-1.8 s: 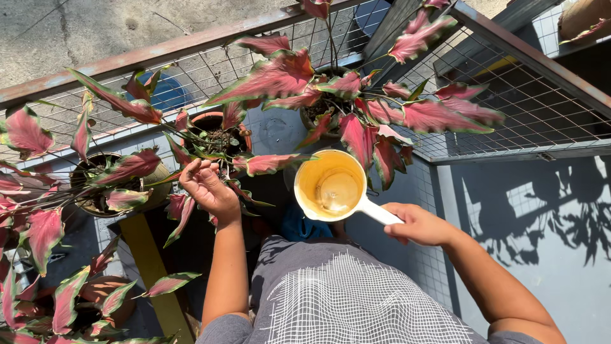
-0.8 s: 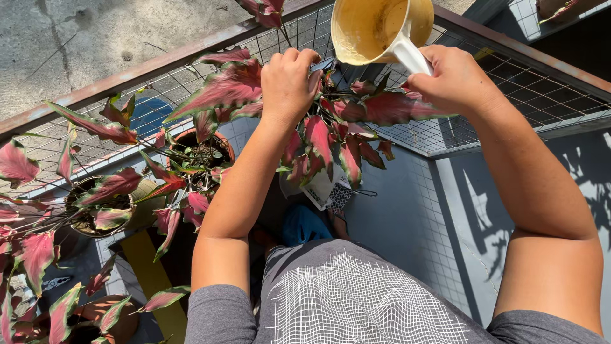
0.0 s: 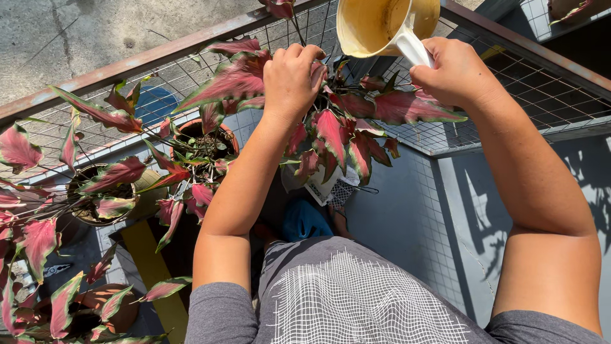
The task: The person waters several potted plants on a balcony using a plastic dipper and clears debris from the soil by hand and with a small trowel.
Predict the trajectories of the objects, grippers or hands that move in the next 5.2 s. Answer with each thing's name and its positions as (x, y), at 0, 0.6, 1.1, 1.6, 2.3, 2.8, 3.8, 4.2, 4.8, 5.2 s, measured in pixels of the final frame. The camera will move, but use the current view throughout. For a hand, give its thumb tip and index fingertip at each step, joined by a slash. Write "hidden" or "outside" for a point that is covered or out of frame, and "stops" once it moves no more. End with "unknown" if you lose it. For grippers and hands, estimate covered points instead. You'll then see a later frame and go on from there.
yellow plastic dipper with white handle: (388, 21) (388, 19) (394, 19) (393, 18) (431, 22) outside (284, 52) (279, 50) (287, 56) (294, 60)
left hand: (323, 68)/(319, 55) (333, 69)/(328, 55) (336, 65)/(331, 52) (336, 63)/(330, 51) (317, 59)/(309, 44) (237, 46)/(225, 33) (245, 98)/(236, 91) stops
right hand: (415, 74)/(417, 66) (415, 71)/(417, 60) (426, 73)/(427, 62) (424, 71)/(425, 58) (460, 76)/(461, 62) (574, 32)/outside (330, 92)/(326, 71) (325, 91)/(319, 69) (334, 94)/(328, 73) (343, 97)/(340, 74)

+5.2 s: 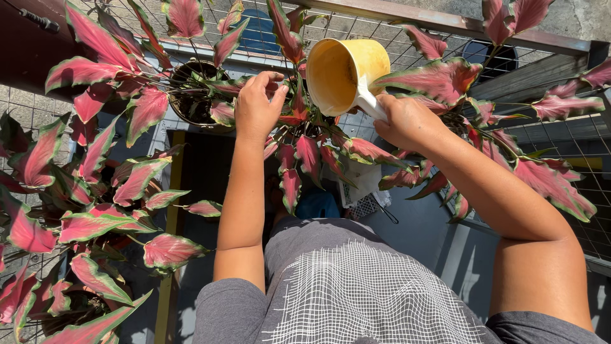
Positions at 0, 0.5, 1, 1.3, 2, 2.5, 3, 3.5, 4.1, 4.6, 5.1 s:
yellow plastic dipper with white handle: (347, 75) (358, 68) (371, 49) (322, 32) (276, 35) (280, 33) (285, 40) (283, 28) (281, 34) (300, 20) (380, 61)
left hand: (286, 87)/(279, 78) (270, 88)/(263, 77) (214, 94)/(207, 86) (213, 97)/(207, 90) (228, 95)/(218, 85) (230, 93)/(220, 83) (228, 90)/(219, 80) (232, 90)/(224, 80) (235, 91)/(226, 79) (226, 93)/(220, 86) (344, 147)/(344, 132)
right hand: (378, 125)/(382, 104) (387, 119)/(388, 97) (430, 123)/(423, 97) (380, 111)/(378, 79) (316, 107)/(319, 81) (319, 104)/(321, 77) (325, 111)/(326, 87) (321, 97)/(324, 73) (320, 107)/(321, 81) (354, 96)/(348, 69) (439, 175)/(431, 133)

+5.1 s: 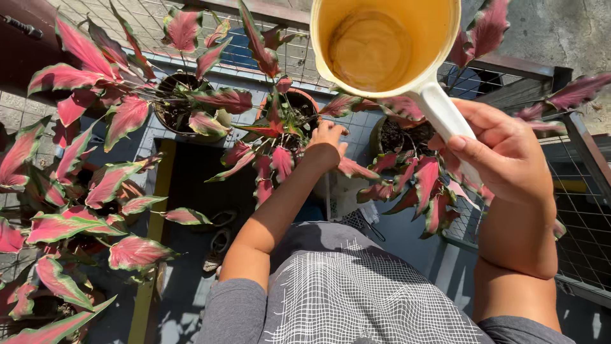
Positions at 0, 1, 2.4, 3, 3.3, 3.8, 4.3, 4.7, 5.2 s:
yellow plastic dipper with white handle: (384, 38) (368, 5) (274, 186) (396, 178) (353, 200) (275, 306) (246, 304) (142, 275) (16, 177)
small trowel with wooden handle: hidden hidden (286, 265) (264, 329) outside outside outside outside outside
left hand: (346, 145)/(345, 130) (259, 98)/(251, 99) (279, 291)/(267, 272) outside/(275, 329) outside outside outside outside outside
right hand: (450, 140)/(437, 104) (423, 127)/(407, 93) (353, 254)/(330, 213) (439, 270)/(428, 235) (412, 270)/(398, 234) (343, 308)/(325, 291) (320, 310)/(304, 293) (244, 286)/(219, 263) (130, 193)/(95, 148)

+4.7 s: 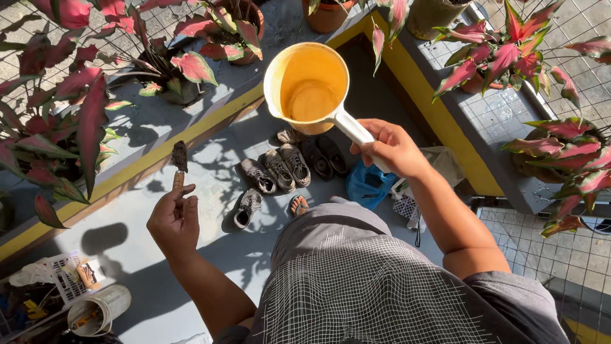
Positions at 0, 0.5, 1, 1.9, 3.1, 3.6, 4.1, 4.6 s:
yellow plastic dipper with white handle: (307, 88) outside outside outside outside outside outside outside
small trowel with wooden handle: (180, 169) (214, 96) outside outside outside outside outside outside
left hand: (195, 193)/(189, 187) (228, 125)/(219, 118) (274, 41)/(268, 32) outside outside outside outside outside
right hand: (365, 146)/(351, 124) outside outside outside outside outside outside outside

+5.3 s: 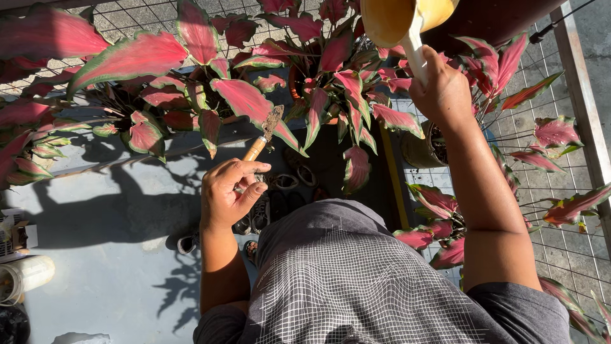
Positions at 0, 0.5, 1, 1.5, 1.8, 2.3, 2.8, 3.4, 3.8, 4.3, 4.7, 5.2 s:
yellow plastic dipper with white handle: (408, 17) (402, 27) (410, 17) (407, 20) (442, 20) (254, 71) (188, 184) (175, 176) (140, 168) (91, 149) (90, 107) (185, 224)
small trowel with wooden handle: (264, 137) (267, 137) (263, 140) (260, 143) (246, 150) (145, 215) (71, 312) outside outside outside outside (64, 162)
left hand: (269, 181)/(264, 164) (273, 183)/(266, 165) (270, 185)/(264, 168) (266, 187)/(261, 171) (255, 192)/(249, 178) (141, 261)/(152, 252) outside/(86, 332) outside outside outside outside (38, 178)/(54, 176)
right hand: (418, 81)/(427, 49) (419, 93)/(424, 59) (420, 72)/(432, 40) (417, 80)/(427, 46) (447, 51)/(456, 27) (311, 149)/(307, 133) (235, 235)/(235, 222) (218, 224)/(222, 211) (171, 205)/(179, 200) (117, 179)/(127, 175) (109, 154)/(122, 148) (143, 265)/(158, 264)

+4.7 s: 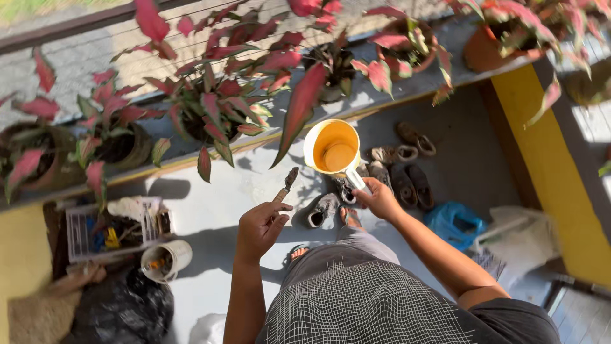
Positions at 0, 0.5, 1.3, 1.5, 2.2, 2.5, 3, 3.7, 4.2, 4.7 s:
yellow plastic dipper with white handle: (332, 147) (412, 256) outside outside outside outside outside outside outside outside
small trowel with wooden handle: (285, 187) (384, 210) outside outside outside outside outside outside outside outside
left hand: (288, 215)/(288, 206) (372, 225)/(372, 221) outside outside outside outside outside outside outside outside
right hand: (354, 191)/(356, 184) (389, 296)/(390, 293) outside outside outside outside outside outside outside outside

